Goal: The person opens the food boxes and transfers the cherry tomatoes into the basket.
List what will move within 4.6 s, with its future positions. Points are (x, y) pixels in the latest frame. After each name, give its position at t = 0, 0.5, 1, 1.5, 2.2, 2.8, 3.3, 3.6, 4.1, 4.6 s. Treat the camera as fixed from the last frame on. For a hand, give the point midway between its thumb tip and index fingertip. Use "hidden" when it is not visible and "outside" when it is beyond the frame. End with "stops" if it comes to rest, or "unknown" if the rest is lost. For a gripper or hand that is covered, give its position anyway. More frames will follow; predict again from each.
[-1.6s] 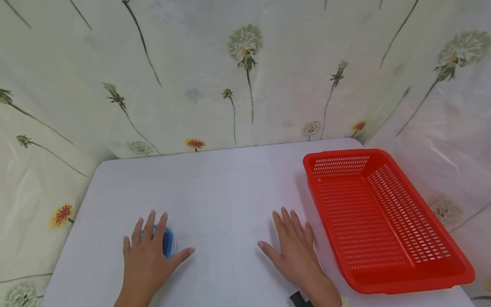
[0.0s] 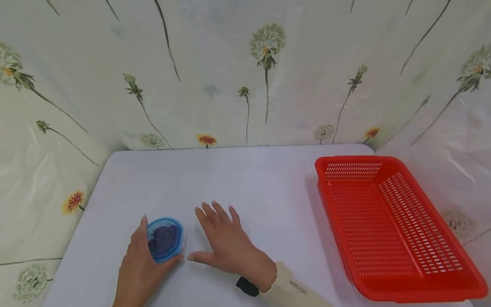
blue plastic lid: (165, 239) (163, 239) (163, 238) (163, 238) (170, 233) (198, 204) stops
right hand: (204, 229) (178, 239) (180, 239) (177, 238) (187, 231) (211, 204) (210, 204) (198, 206) (178, 226) (172, 232)

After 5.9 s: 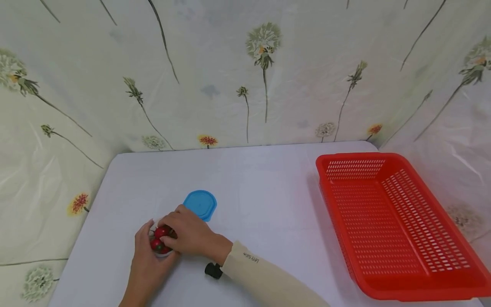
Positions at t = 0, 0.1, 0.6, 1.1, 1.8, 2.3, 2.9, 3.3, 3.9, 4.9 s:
red cherry tomato: (161, 232) (162, 231) (166, 232) (197, 224) (265, 194) (324, 168) (336, 180) (336, 183) (338, 183) hidden
right hand: (173, 229) (175, 230) (178, 230) (207, 224) (273, 195) (331, 169) (340, 179) (336, 184) (334, 185) (332, 164)

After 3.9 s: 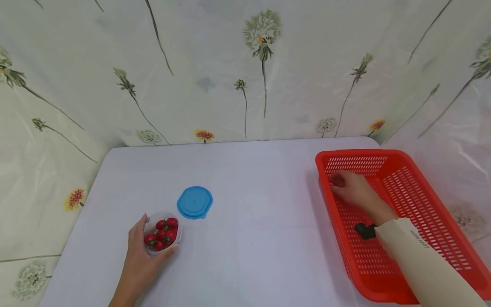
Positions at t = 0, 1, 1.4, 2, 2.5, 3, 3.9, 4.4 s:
right hand: (333, 183) (332, 163) (294, 163) (220, 207) (181, 225) (175, 234) (164, 241) (164, 241)

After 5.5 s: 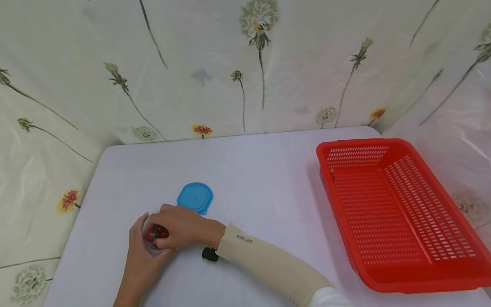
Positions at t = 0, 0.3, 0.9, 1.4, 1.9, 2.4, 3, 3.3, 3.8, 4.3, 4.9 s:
red cherry tomato: (156, 233) (155, 232) (161, 226) (165, 220) (186, 207) (220, 191) (273, 168) (296, 163) (326, 157) (339, 161) (336, 171)
right hand: (167, 234) (168, 232) (175, 226) (182, 217) (199, 209) (231, 192) (281, 172) (303, 167) (333, 158) (343, 164) (340, 174)

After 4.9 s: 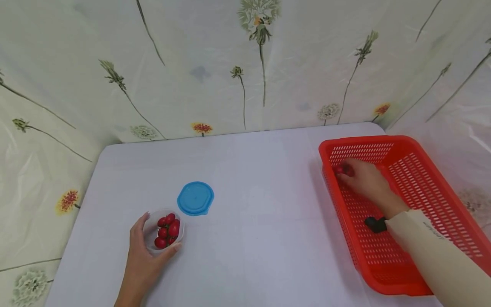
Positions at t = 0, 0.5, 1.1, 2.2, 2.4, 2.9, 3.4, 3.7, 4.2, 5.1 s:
right hand: (343, 172) (341, 172) (342, 175) (262, 175) (237, 188) (194, 220) (186, 235) (180, 236) stops

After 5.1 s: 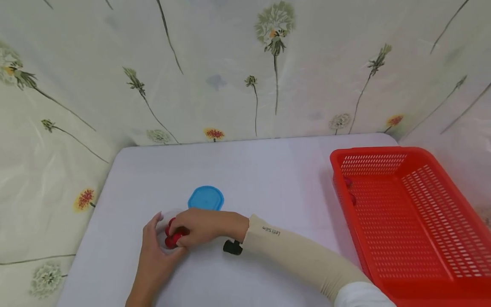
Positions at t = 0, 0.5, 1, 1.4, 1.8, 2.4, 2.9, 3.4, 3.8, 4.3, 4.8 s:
clear plastic food box: (173, 230) (174, 230) (175, 229) (178, 231) (183, 234) (184, 237) stops
red cherry tomato: (178, 236) (180, 228) (191, 224) (215, 221) (250, 210) (303, 198) (346, 197) (362, 199) (368, 200) (360, 191) (356, 190)
left hand: (186, 225) (187, 223) (189, 222) (191, 224) (196, 225) (198, 231) stops
right hand: (187, 236) (189, 227) (201, 227) (222, 225) (256, 212) (308, 202) (349, 199) (365, 200) (371, 199) (366, 191) (357, 191)

